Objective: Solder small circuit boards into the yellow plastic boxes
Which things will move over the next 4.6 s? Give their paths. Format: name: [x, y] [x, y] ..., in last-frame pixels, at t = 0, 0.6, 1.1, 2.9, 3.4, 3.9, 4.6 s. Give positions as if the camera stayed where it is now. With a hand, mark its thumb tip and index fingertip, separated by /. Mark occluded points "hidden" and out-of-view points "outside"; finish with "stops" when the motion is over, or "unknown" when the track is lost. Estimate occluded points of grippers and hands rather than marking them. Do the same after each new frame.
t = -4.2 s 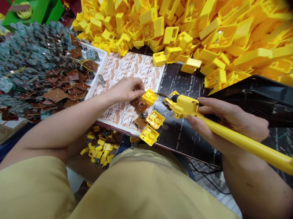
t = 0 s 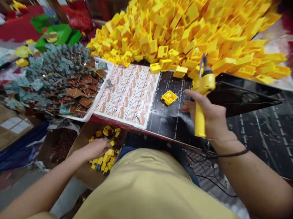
yellow soldering gun: [201, 97] [255, 130] outside outside [218, 113] [188, 115] [181, 117]
black square fan: [243, 96] [243, 96] [243, 96] [230, 84] [217, 81] stops
yellow plastic box: [169, 97] [212, 116] [247, 116] [185, 118] [188, 118] [174, 119] [178, 125]
yellow plastic box: hidden hidden hidden [165, 101] [170, 102] [161, 115] [167, 120]
yellow plastic box: hidden hidden hidden [153, 98] hidden hidden [142, 115]
bunch of yellow plastic boxes: hidden [202, 74] [197, 83] [148, 76] [137, 82] stops
left hand: [109, 150]/[113, 153] [194, 73]/[203, 73] [205, 79]/[205, 81] [171, 90]/[169, 84] [167, 100]/[172, 93] [164, 123]/[160, 101] [146, 124]/[146, 111]
right hand: [184, 103]/[183, 95] [198, 128]/[220, 117] [229, 122]/[290, 107] [241, 87]/[269, 81] [183, 123]/[199, 110] [174, 127]/[175, 117] [166, 127]/[166, 118]

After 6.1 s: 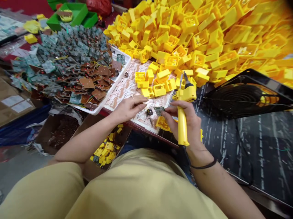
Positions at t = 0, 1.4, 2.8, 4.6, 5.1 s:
yellow soldering gun: [184, 106] hidden [233, 158] [237, 148] [204, 128]
small green circuit board: [159, 111] hidden hidden [143, 117] [143, 117]
left hand: [147, 106]/[149, 98] [154, 121]/[155, 123] [155, 118]/[155, 120] [146, 97]/[145, 99] [140, 103]/[139, 105]

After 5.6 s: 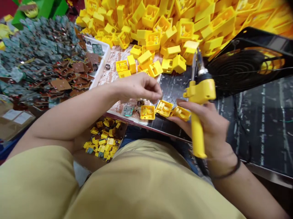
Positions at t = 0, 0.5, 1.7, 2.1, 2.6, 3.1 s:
yellow soldering gun: [198, 109] [252, 143] [221, 150] [226, 149] [225, 149] [226, 146]
left hand: [156, 96]/[157, 98] [155, 103]/[154, 105] [155, 107]/[154, 108] stops
right hand: [170, 117]/[177, 107] [239, 136]/[261, 116] [199, 140]/[207, 142] [207, 142]/[215, 143] [203, 141]/[210, 143] [213, 143]/[218, 144]

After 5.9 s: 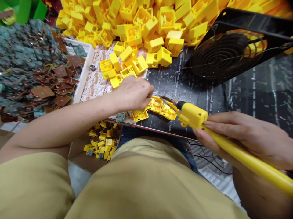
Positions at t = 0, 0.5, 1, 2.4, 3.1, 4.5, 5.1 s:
yellow soldering gun: [215, 135] [216, 117] [199, 107] [184, 107] [172, 107] [204, 148] [214, 143]
yellow plastic box: [169, 111] [169, 111] [174, 108] [155, 106] stops
left hand: [146, 97]/[145, 98] [119, 86]/[123, 88] [116, 96]/[113, 97] [139, 95]/[139, 97] [131, 98]/[126, 102] [146, 102]/[145, 105] [146, 102]/[145, 105]
right hand: [201, 129]/[203, 124] [187, 117]/[186, 111] [174, 117]/[179, 103] [162, 118]/[166, 103] [158, 116]/[157, 102] [184, 140]/[190, 140] [196, 141]/[198, 137]

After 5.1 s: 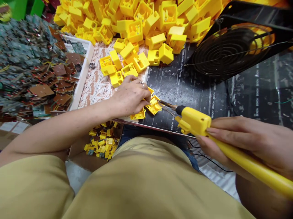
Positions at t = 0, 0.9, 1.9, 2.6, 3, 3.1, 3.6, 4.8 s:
yellow soldering gun: [217, 141] [224, 137] [222, 132] [213, 148] [203, 150] [203, 151] [218, 144] hidden
left hand: [146, 100]/[145, 104] [146, 100]/[143, 104] [146, 97]/[146, 99] [147, 96]/[146, 100] [149, 95]/[146, 99] [150, 94]/[146, 100] [149, 94]/[146, 100] [156, 91]/[155, 89]
right hand: [199, 140]/[201, 135] [205, 136]/[201, 128] [202, 125]/[222, 109] [191, 134]/[198, 141] [179, 134]/[188, 136] [180, 138]/[190, 140] [200, 133]/[199, 137] unknown

